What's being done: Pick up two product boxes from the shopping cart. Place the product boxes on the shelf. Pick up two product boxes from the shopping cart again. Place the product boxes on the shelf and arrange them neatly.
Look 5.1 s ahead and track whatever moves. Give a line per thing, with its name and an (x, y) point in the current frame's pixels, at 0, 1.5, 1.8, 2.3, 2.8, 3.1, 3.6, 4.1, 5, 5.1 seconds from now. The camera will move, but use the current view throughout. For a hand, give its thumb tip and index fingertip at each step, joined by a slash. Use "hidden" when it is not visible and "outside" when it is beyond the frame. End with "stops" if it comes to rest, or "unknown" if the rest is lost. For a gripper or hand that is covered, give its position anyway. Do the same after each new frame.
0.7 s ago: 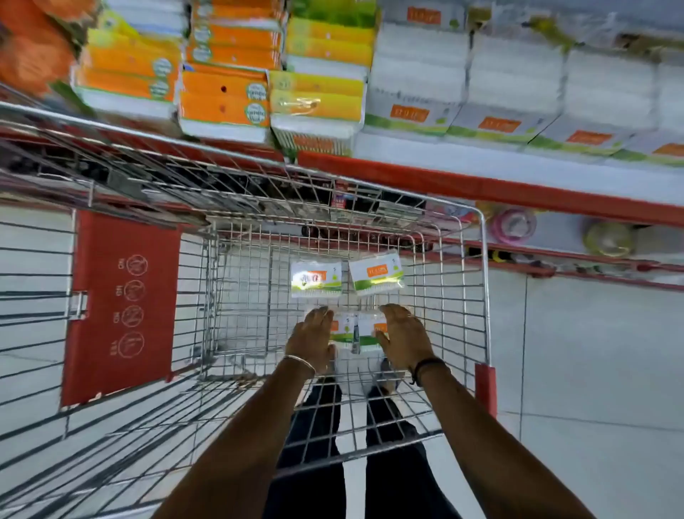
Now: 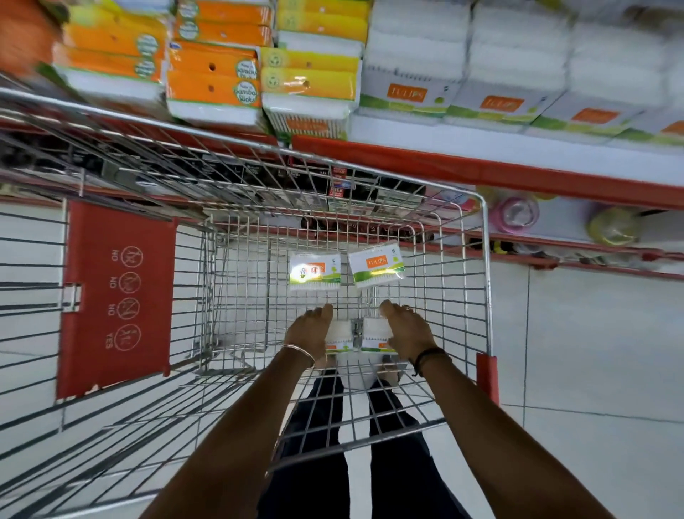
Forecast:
white Tulips cotton swab box: (332, 336) (411, 110) stops
white Tulips cotton swab box: (383, 335) (498, 123) (509, 115) stops
white Tulips cotton swab box: (314, 270) (314, 270) (314, 270) (322, 270) (322, 277) (322, 288) (340, 262) (494, 183) (614, 132) (612, 128)
white Tulips cotton swab box: (376, 264) (376, 264) (376, 264) (377, 263) (373, 269) (371, 286) (405, 263) (595, 197) (679, 147) (677, 145)
left hand: (316, 340)/(326, 313) (394, 117)/(431, 65) (398, 129)/(417, 102) (327, 259)/(329, 251) (313, 284)/(310, 244) (308, 284)/(310, 261) (323, 283)/(336, 247) (492, 204)/(531, 133) (635, 140)/(656, 89) (623, 130)/(654, 79)
right hand: (394, 340)/(385, 309) (531, 134)/(513, 83) (505, 141)/(506, 109) (394, 255)/(393, 241) (377, 282)/(376, 239) (384, 286)/(376, 254) (426, 278)/(419, 234) (663, 225)/(667, 157) outside outside

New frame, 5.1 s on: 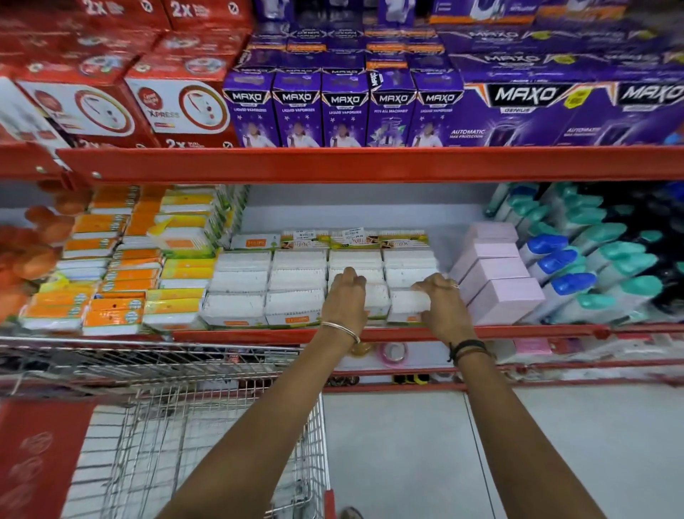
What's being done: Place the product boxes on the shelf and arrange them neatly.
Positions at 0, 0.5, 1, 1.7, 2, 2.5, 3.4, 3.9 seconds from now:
left hand: (351, 308)/(360, 280) (344, 316)/(366, 299) (343, 315)/(348, 318) (219, 323)/(241, 322) (220, 318)/(238, 316) (257, 281)/(250, 253) (314, 283)/(310, 252) (340, 291)/(336, 264)
right hand: (432, 313)/(416, 286) (429, 312)/(417, 295) (429, 306)/(405, 322) (332, 310)/(306, 330) (319, 308)/(302, 321) (277, 283)/(297, 260) (364, 279)/(377, 256) (374, 284)/(382, 267)

